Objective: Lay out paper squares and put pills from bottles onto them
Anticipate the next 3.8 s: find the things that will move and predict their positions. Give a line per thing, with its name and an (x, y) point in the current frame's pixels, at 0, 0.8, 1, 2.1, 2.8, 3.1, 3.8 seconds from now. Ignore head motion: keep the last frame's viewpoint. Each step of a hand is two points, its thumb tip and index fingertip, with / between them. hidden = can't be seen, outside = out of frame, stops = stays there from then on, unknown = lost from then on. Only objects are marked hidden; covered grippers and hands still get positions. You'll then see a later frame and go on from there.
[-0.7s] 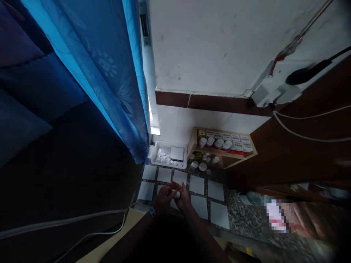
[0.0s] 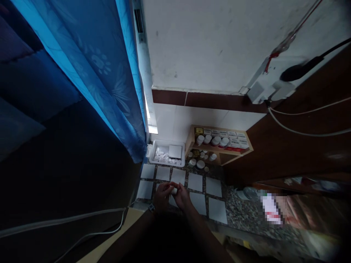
left hand: (169, 191)/(174, 188) (169, 190)/(174, 186) (167, 191)/(172, 185) (171, 193)/(175, 188) (168, 193)/(170, 187) (167, 195)/(171, 188) (169, 198)/(173, 196)
right hand: (177, 182)/(173, 183) (177, 182)/(174, 183) (178, 182)/(174, 182) (176, 185)/(174, 185) (177, 185)/(176, 184) (174, 190)/(173, 187) (174, 197)/(173, 195)

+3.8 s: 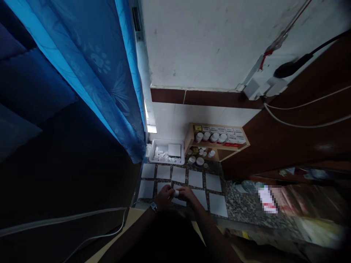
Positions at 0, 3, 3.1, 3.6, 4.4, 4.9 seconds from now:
small white pill bottle: (175, 193) (158, 182) (162, 184) (170, 183) (170, 181) (171, 179)
left hand: (171, 196)/(176, 194) (156, 186)/(157, 180) (159, 187)/(162, 181) (166, 185)/(171, 180) stops

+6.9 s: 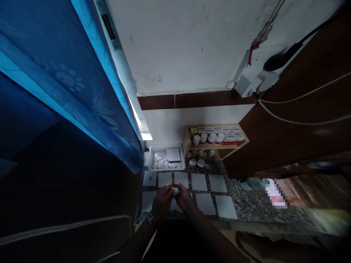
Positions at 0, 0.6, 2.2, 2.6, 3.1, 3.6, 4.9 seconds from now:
small white pill bottle: (175, 191) (174, 189) (154, 189) (154, 188) (154, 189) (153, 191) (160, 190)
left hand: (172, 195)/(176, 190) (172, 193)/(173, 187) (155, 192)/(153, 189) (155, 190)/(153, 188) (155, 190)/(153, 188) (153, 193)/(151, 190) (161, 193)/(159, 189)
right hand: (178, 182)/(173, 184) (179, 182)/(175, 182) (163, 177)/(162, 175) (164, 177)/(161, 174) (167, 179)/(166, 176) (165, 176)/(162, 174) (180, 178)/(177, 178)

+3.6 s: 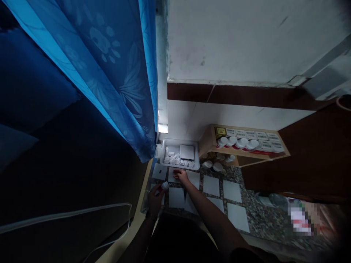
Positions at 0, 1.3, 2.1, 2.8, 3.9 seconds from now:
small white pill bottle: (164, 187) (171, 188) (178, 190) (196, 195) (199, 196)
left hand: (165, 189)/(162, 185) (172, 191)/(170, 186) (179, 193)/(177, 187) (195, 199)/(198, 195) (198, 199)/(201, 196)
right hand: (176, 173)/(173, 170) (192, 178)/(188, 177) (194, 181)/(189, 182) (203, 187)/(196, 187) (204, 188)/(198, 188)

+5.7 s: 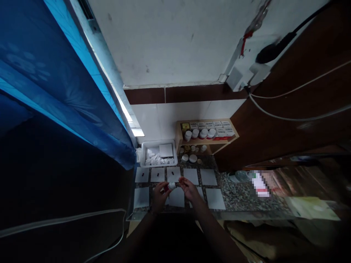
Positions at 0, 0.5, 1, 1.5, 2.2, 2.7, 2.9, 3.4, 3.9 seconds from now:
small white pill bottle: (171, 186) (172, 186) (169, 186) (170, 187) (174, 191) (175, 189) (175, 190) (179, 194) (181, 195)
left hand: (171, 189)/(169, 184) (173, 189)/(171, 184) (170, 189)/(168, 184) (171, 190)/(168, 185) (174, 194)/(172, 188) (176, 192)/(174, 187) (175, 193)/(173, 188) (178, 198)/(178, 193) (180, 200)/(182, 197)
right hand: (183, 180)/(183, 178) (190, 178)/(185, 172) stops

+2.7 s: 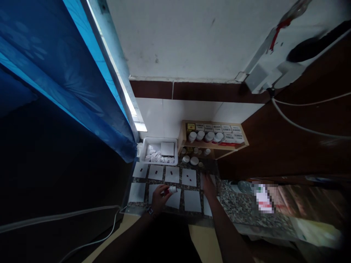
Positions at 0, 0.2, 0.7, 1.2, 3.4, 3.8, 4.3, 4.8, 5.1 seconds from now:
small white pill bottle: (171, 190) (171, 190) (175, 195) (177, 198) (173, 193) stops
left hand: (171, 193)/(170, 187) (171, 193)/(170, 188) (173, 200)/(173, 194) (174, 202)/(178, 200) (172, 196)/(170, 191) (171, 195)/(169, 190) (171, 195)/(169, 190) (171, 197)/(168, 192) (171, 198)/(168, 193)
right hand: (206, 182)/(202, 172) (207, 182)/(203, 172) (184, 189)/(177, 189) (183, 189)/(176, 190) unknown

